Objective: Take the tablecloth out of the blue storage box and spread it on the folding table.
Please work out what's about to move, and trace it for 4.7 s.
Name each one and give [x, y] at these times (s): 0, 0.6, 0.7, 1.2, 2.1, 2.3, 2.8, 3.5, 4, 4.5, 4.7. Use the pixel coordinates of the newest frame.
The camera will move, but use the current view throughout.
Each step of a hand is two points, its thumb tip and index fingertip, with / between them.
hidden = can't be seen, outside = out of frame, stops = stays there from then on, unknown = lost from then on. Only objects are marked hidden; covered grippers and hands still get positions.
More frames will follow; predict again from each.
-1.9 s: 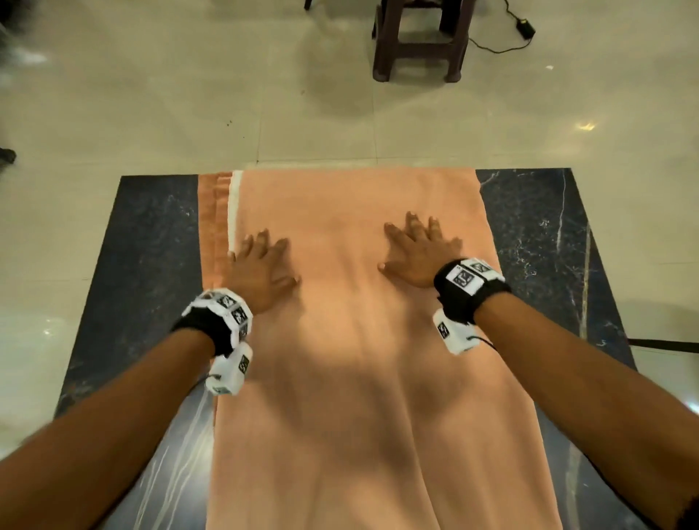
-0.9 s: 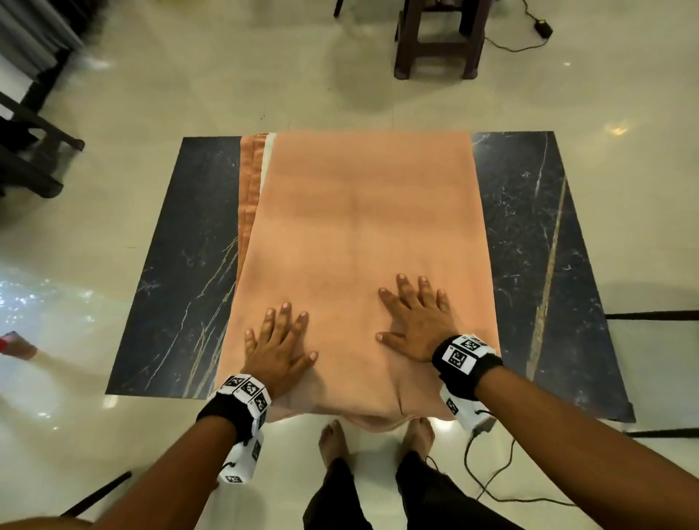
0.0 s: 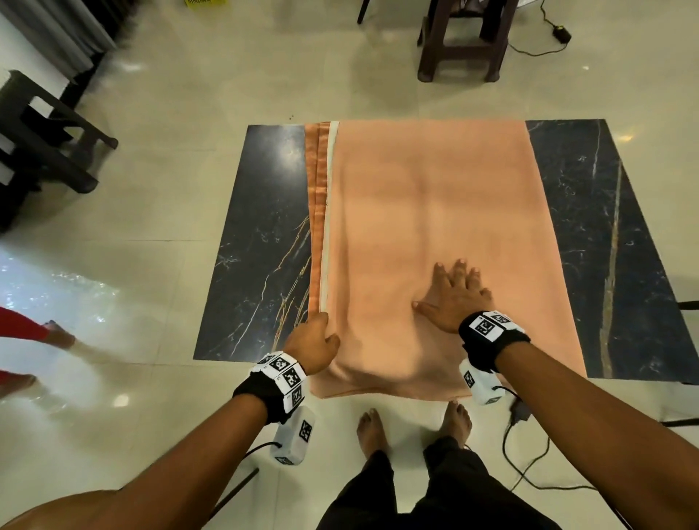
orange tablecloth: [435, 251] [438, 250] [442, 249] [493, 255] [435, 271] [446, 268] [462, 254] [463, 243] [484, 230] [515, 232] [497, 225]
left hand: [336, 336]/[326, 331] [472, 340]/[471, 328] [466, 333]/[456, 303] [446, 309]/[436, 272] [462, 188]/[437, 159] [462, 186]/[437, 148] [463, 188]/[439, 144] [466, 184]/[468, 150] [556, 314]/[556, 268] [558, 318]/[559, 271] [555, 321]/[557, 274]
right hand: [415, 302]/[442, 266] [498, 297]/[496, 302] [566, 288]/[562, 294] outside [483, 162]/[471, 143] [508, 143]/[502, 137] [562, 152]/[557, 141] [617, 200]/[628, 178] [678, 329]/[687, 340] outside outside

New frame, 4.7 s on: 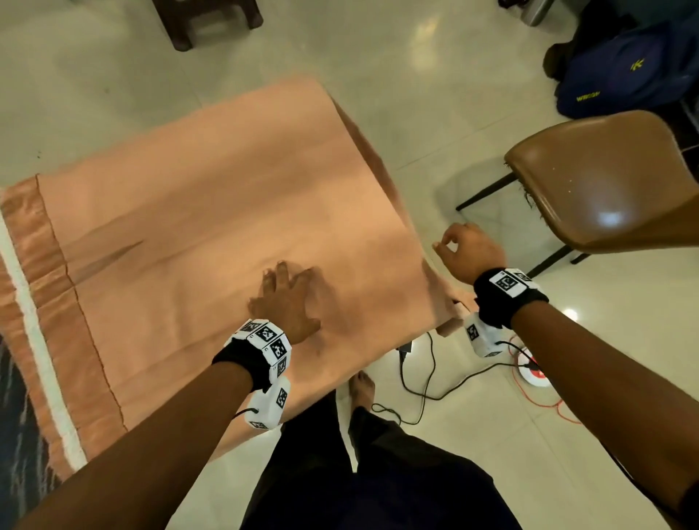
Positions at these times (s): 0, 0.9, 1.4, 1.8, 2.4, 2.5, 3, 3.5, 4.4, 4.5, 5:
orange tablecloth: [218, 257] [243, 264] [223, 287] [183, 319] [187, 343] [195, 328] [227, 287] [211, 299] [211, 281] [211, 281] [242, 281]
left hand: [321, 323]/[310, 270] [122, 468]/[74, 471] [108, 490]/[91, 505] [87, 492]/[57, 500] [121, 488]/[141, 463] [130, 497]/[131, 456] [160, 471]/[132, 436] [141, 423]/[134, 417] [135, 234]/[106, 205] [141, 227]/[107, 194] [157, 219]/[104, 175]
right hand: [438, 244]/[446, 245] [179, 418]/[170, 408] [138, 467]/[125, 454] [121, 466]/[122, 453] [166, 425]/[145, 438] [195, 404]/[172, 408] [355, 221]/[371, 204] [277, 306]/[282, 293] [134, 211]/[123, 169] [133, 203]/[121, 172] [265, 94]/[273, 84]

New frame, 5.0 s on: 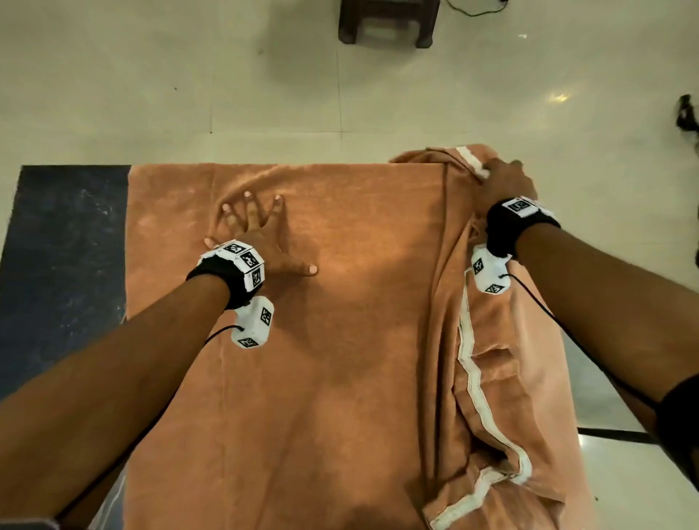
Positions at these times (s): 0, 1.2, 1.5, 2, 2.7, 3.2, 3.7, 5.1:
orange tablecloth: [349, 344] [267, 346] [267, 364] [284, 372] [216, 377] [181, 392] [193, 403] [244, 357]
left hand: [320, 272]/[282, 197] [117, 264]/[89, 224] [171, 380]/[134, 351] [151, 471]/[89, 466] [12, 500]/outside outside outside/[72, 428] [232, 292]/[222, 214]
right hand: [473, 177]/[482, 167] [223, 229]/[217, 211] [219, 283]/[221, 233] [188, 464]/[172, 413] [38, 512]/[34, 437] outside outside/[191, 521] [296, 217]/[293, 186]

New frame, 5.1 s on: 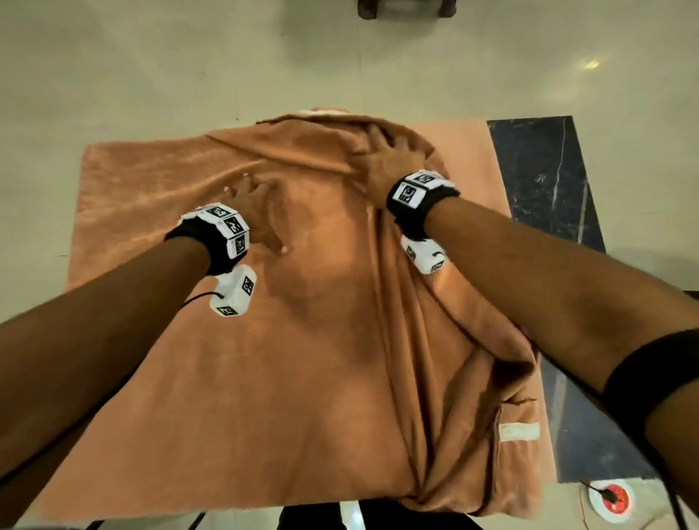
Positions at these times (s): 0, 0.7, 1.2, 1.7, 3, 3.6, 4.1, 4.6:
orange tablecloth: [300, 317] [319, 314] [332, 306] [349, 287] [365, 320] [347, 315] [313, 327] [309, 317]
left hand: [285, 255]/[270, 181] [368, 227]/[358, 157] [365, 237]/[361, 161] [430, 333]/[443, 277] [392, 421]/[416, 345] [237, 404]/[199, 370] [130, 427]/[93, 386] [161, 287]/[134, 242]
right hand: [346, 177]/[340, 147] [392, 198]/[387, 158] [534, 153]/[550, 124] [443, 343]/[442, 305] [615, 374]/[619, 362] [319, 389]/[319, 335] [222, 397]/[225, 346] [200, 268]/[202, 223]

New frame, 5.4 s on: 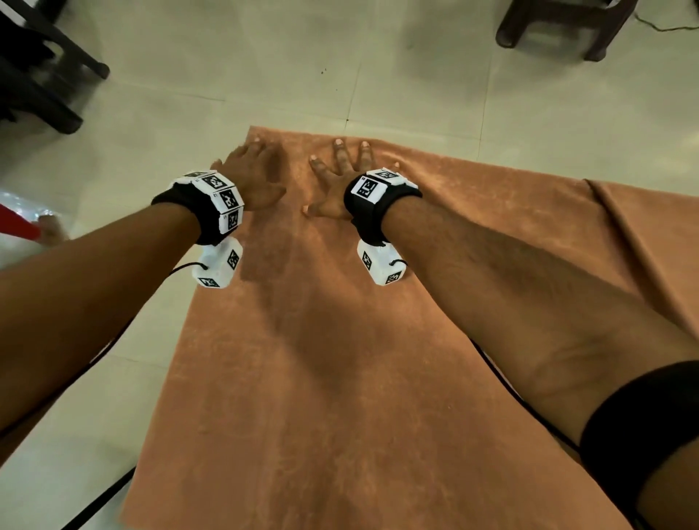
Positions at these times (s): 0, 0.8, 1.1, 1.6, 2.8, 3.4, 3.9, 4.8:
orange tablecloth: [415, 350] [421, 346] [425, 347] [477, 373] [596, 414] outside [610, 402] outside
left hand: [281, 189]/[267, 142] [244, 346]/[219, 299] [192, 386]/[175, 344] [243, 410]/[236, 353] [607, 277]/[586, 220] [609, 276]/[586, 225] outside/[686, 216] outside
right hand: [301, 213]/[313, 160] [290, 203]/[305, 155] [259, 301]/[265, 253] [353, 375]/[366, 325] outside outside outside outside

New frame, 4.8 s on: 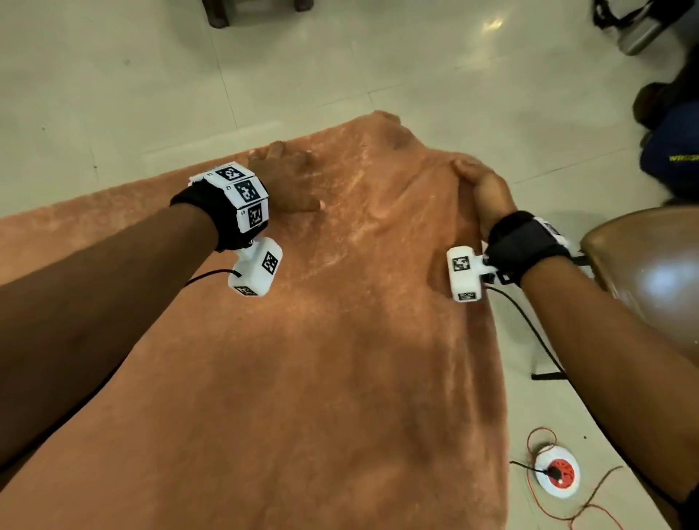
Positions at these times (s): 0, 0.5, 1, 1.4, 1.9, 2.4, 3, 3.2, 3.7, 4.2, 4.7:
orange tablecloth: [278, 344] [261, 350] [265, 359] [261, 360] [257, 352] [257, 352] [270, 349] [266, 351] [254, 360] [248, 367] [239, 382]
left hand: [325, 201]/[310, 155] [318, 185]/[302, 171] [342, 141]/[333, 152] [334, 142]/[331, 153] [303, 161]/[307, 178] [302, 173]/[312, 177] [309, 176]/[313, 165] [339, 207]/[330, 178] [364, 252]/[355, 205] [417, 439]/[426, 373] outside/[441, 467]
right hand: [446, 169]/[433, 167] [312, 299]/[310, 295] [403, 197]/[407, 163] [397, 163]/[403, 163] [356, 110]/[365, 49] [377, 165]/[379, 176] [495, 183]/[510, 178] [456, 200]/[469, 193] [395, 274]/[396, 283] [489, 517]/[477, 489] outside

